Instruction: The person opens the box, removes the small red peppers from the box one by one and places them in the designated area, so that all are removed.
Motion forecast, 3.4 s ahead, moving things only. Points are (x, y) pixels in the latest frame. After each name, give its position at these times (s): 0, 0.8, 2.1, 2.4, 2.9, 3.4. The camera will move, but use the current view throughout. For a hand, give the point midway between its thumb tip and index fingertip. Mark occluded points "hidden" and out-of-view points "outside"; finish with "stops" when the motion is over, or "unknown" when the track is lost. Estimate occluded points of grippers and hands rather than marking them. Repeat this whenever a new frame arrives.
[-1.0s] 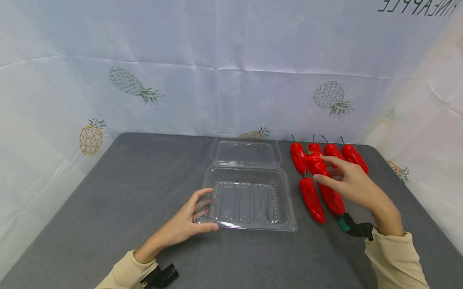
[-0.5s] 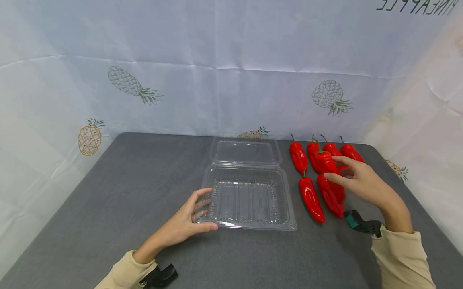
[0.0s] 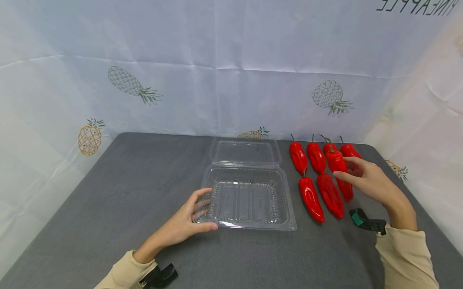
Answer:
small red pepper: (340, 173) (347, 181) (350, 191) (352, 191) (354, 191) (355, 196)
right hand: (343, 167) (352, 174) (355, 185) (356, 185) (358, 187) (361, 189)

